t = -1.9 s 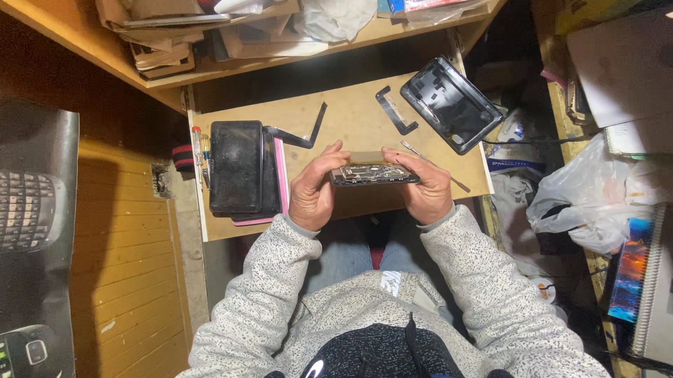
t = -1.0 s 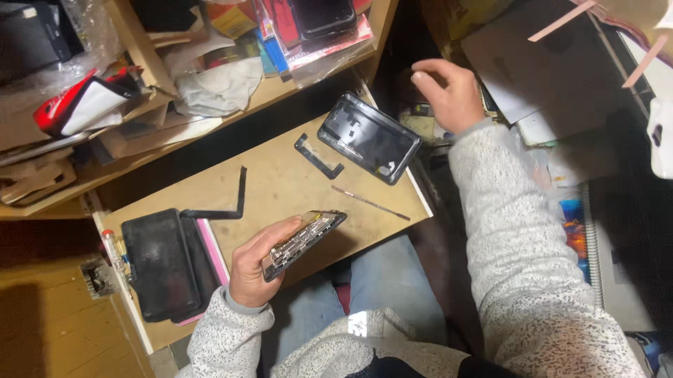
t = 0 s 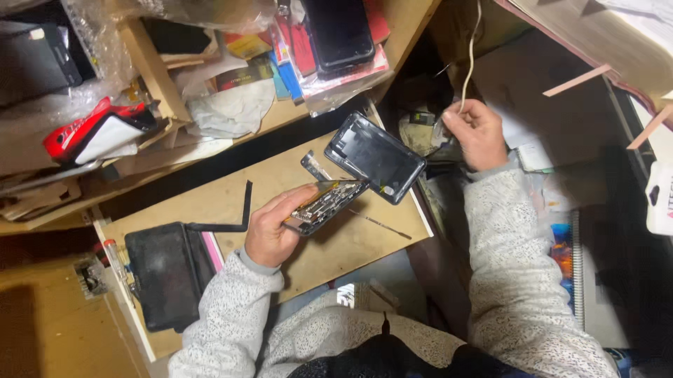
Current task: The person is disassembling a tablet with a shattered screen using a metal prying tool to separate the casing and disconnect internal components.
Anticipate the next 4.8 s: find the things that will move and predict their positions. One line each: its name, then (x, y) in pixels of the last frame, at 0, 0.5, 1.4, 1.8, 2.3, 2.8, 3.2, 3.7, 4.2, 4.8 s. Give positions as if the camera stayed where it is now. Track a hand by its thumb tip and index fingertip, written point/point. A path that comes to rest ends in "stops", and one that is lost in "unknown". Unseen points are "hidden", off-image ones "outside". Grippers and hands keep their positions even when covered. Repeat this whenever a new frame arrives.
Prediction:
tablet with shattered screen: (327, 206) (317, 224) (317, 232) (308, 223) (284, 209) (305, 219) (315, 222) stops
white charging cable: (470, 65) (493, 77) (462, 74) (419, 72) (406, 98) (435, 115) (432, 104) (440, 100) (441, 98) (448, 98)
left hand: (309, 208)/(316, 194) (296, 233)/(306, 221) (299, 244)/(309, 232) (292, 237)/(300, 225) (270, 222)/(273, 208) (287, 224)/(293, 213) (296, 228)/(301, 214) (298, 229)/(303, 216) (297, 227)/(307, 215) (283, 231)/(299, 218)
right hand: (446, 114)/(447, 111) (460, 123)/(456, 125) (444, 89)/(435, 80) (385, 150)/(379, 117) (376, 235)/(358, 199) (353, 231)/(338, 207) (361, 219)/(342, 212) (353, 229)/(346, 221) (351, 236)/(347, 229) (350, 229)/(348, 224)

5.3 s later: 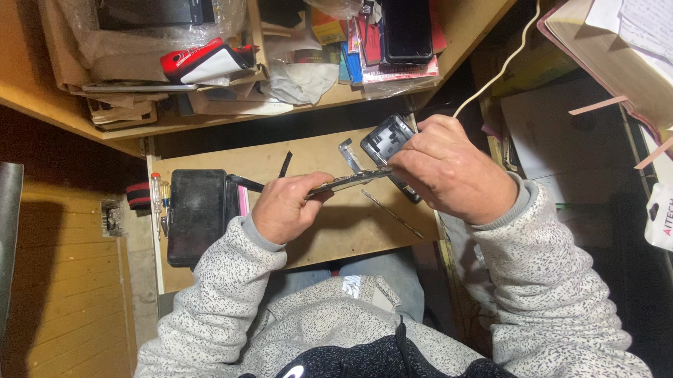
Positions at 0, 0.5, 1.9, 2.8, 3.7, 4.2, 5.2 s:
tablet with shattered screen: (349, 182) (352, 186) (366, 208) (364, 209) (359, 205) (359, 204) (357, 211)
white charging cable: (502, 68) (490, 61) (440, 78) (441, 79) (425, 83) (424, 83) (422, 90)
left hand: (323, 191)/(335, 185) (332, 204)/(336, 196) (363, 211)/(362, 210) (359, 212)/(359, 208) (343, 187)/(364, 200) (345, 189)/(362, 208) (332, 188)/(354, 210)
right hand: (392, 167)/(394, 163) (385, 166)/(385, 158) (396, 153)/(395, 156) (392, 155)/(392, 160) (377, 155)/(378, 159) (377, 152)/(379, 158) (377, 149)/(376, 154)

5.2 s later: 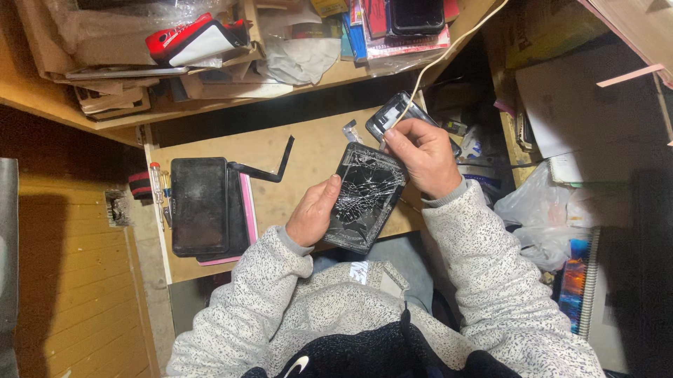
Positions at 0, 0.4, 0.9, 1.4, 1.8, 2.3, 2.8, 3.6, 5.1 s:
tablet with shattered screen: (364, 197) (363, 199) (359, 195) (360, 181) (361, 185) (361, 185) (385, 173) (401, 169) (403, 167)
white charging cable: (432, 64) (430, 66) (429, 68) (457, 61) stops
left hand: (337, 175)/(360, 196) (332, 178)/(352, 199) (336, 168)/(360, 188) (314, 157)/(344, 171) (322, 155)/(358, 166) (327, 190)/(337, 178) (353, 177)/(359, 163) (371, 172)/(374, 158) (375, 171)/(379, 158)
right hand: (383, 132)/(383, 137) (383, 133)/(382, 139) (384, 132)/(382, 139) (415, 155)/(391, 160) (396, 185)/(385, 186) (395, 184)/(385, 180) (419, 173)/(410, 166) (430, 173)/(425, 160) (432, 168)/(429, 157)

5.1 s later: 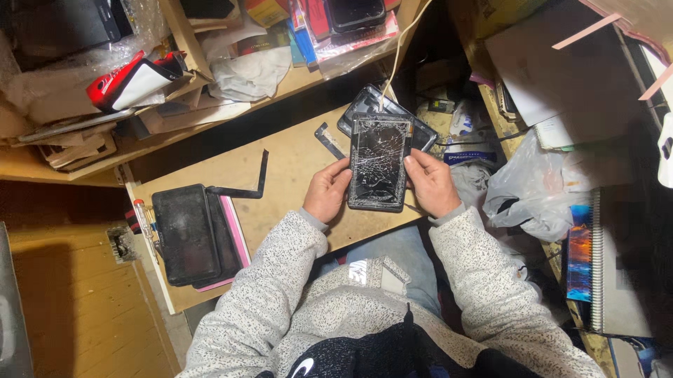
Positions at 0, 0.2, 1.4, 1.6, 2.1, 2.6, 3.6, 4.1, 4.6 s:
left hand: (352, 170)/(355, 156) (354, 172)/(358, 157) (358, 175)/(360, 163) (361, 175)/(363, 163) (360, 174)/(362, 162) (358, 172)/(363, 162) (364, 172)/(363, 159) (368, 175)/(365, 161) (368, 178)/(362, 160)
right hand: (407, 159)/(402, 147) (407, 158)/(402, 147) (416, 159)/(415, 149) (418, 160)/(416, 148) (416, 160)/(416, 148) (422, 159)/(420, 149) (414, 161)/(418, 150) stops

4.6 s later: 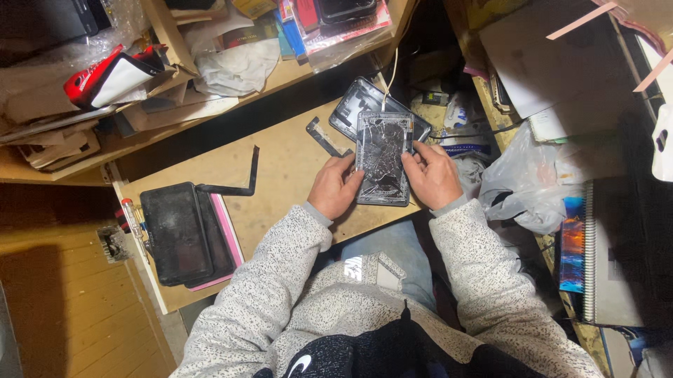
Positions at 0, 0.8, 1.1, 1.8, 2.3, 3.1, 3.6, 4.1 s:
tablet with shattered screen: (384, 159) (351, 176) stops
L-shaped black plastic strip: (250, 192) (250, 192) (237, 190) (272, 202) (296, 202) (277, 203) (287, 220) (272, 226)
short black plastic bracket: (320, 136) (320, 136) (320, 136) (320, 136) (327, 138) (289, 178) (281, 197) (261, 199)
left hand: (362, 174)/(355, 155) (325, 224)/(323, 225) (295, 245)/(296, 247) (275, 215)/(272, 199) (291, 195)/(294, 187) (272, 192)/(272, 186) (283, 212)/(288, 202) (268, 211)/(270, 204)
right hand: (406, 156)/(413, 145) (321, 187)/(316, 172) (243, 201)/(237, 185) (277, 204)/(281, 202) (341, 161)/(350, 151) (305, 192)/(310, 188) (298, 224)/(302, 220) (312, 234)/(313, 231)

